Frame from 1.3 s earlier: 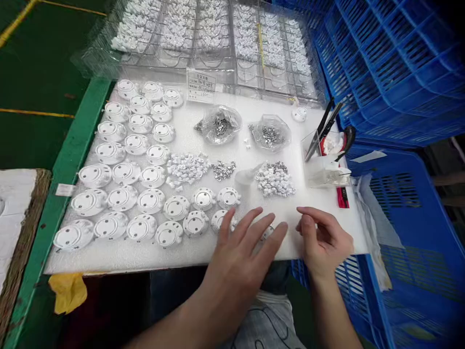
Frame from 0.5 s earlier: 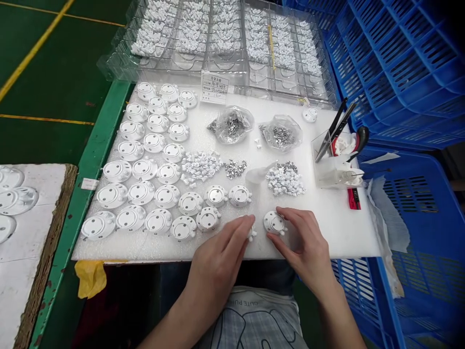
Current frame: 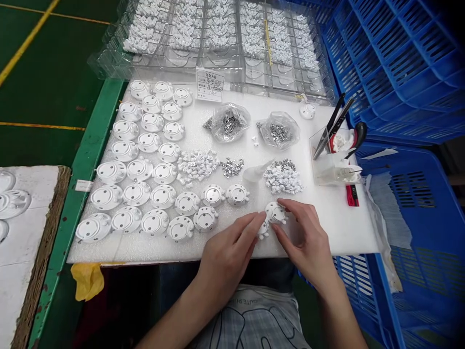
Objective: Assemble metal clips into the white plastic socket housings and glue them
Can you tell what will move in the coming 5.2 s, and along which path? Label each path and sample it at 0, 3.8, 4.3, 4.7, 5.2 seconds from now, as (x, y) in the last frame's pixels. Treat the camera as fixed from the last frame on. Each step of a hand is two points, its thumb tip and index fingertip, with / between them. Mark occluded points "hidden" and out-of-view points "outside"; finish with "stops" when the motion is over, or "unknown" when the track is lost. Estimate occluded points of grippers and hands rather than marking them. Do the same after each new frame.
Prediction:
right hand: (275, 225)/(278, 202) (406, 287)/(377, 273) unknown

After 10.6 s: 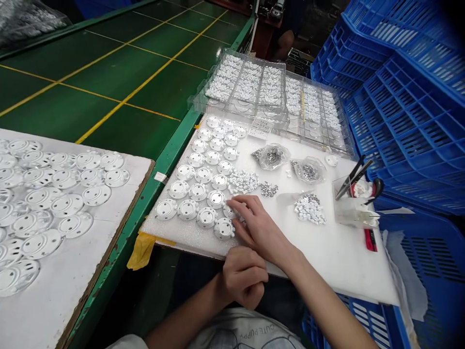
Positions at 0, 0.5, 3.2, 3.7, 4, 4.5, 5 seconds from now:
round white socket housing: (230, 208) (241, 216) hidden hidden hidden hidden hidden
round white socket housing: (225, 228) (225, 228) (225, 228) (225, 228) (225, 228) (225, 228) (214, 220)
right hand: (234, 219)/(223, 203) (243, 222)/(237, 211) (433, 333)/(401, 311) unknown

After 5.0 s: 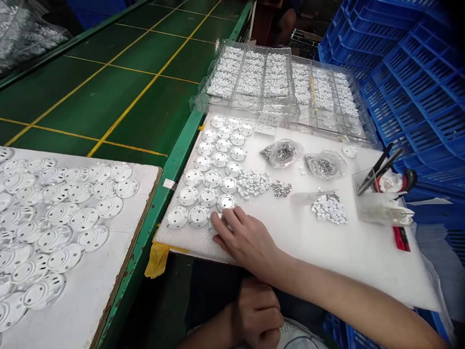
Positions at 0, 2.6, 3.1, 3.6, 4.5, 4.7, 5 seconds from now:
round white socket housing: (226, 202) (226, 202) (226, 202) (226, 202) (228, 212) (245, 226) (253, 230)
round white socket housing: (229, 184) (229, 184) (229, 184) (229, 184) (225, 192) (233, 211) (238, 214)

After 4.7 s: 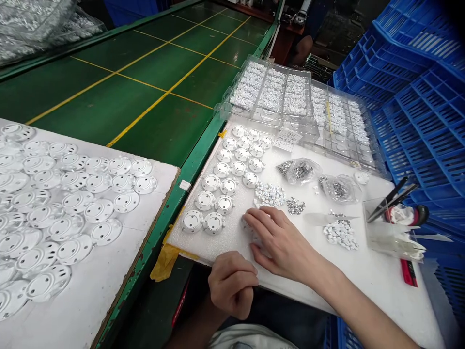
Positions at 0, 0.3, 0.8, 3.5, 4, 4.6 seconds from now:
round white socket housing: (259, 238) (268, 244) hidden hidden hidden hidden
left hand: (246, 273)/(258, 287) (247, 274)/(261, 287) (249, 270)/(262, 284) (254, 261)/(266, 272) (257, 285)/(264, 298) outside
right hand: (252, 243)/(242, 218) (250, 247)/(260, 211) (244, 236)/(251, 221) (422, 331)/(403, 319) (196, 244)/(188, 217) (186, 250)/(185, 231)

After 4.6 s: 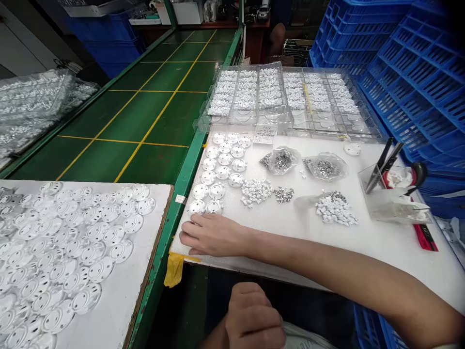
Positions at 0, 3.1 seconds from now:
left hand: (276, 343)/(280, 340) (218, 243)/(228, 247)
right hand: (187, 255)/(186, 240) (434, 319)/(420, 299)

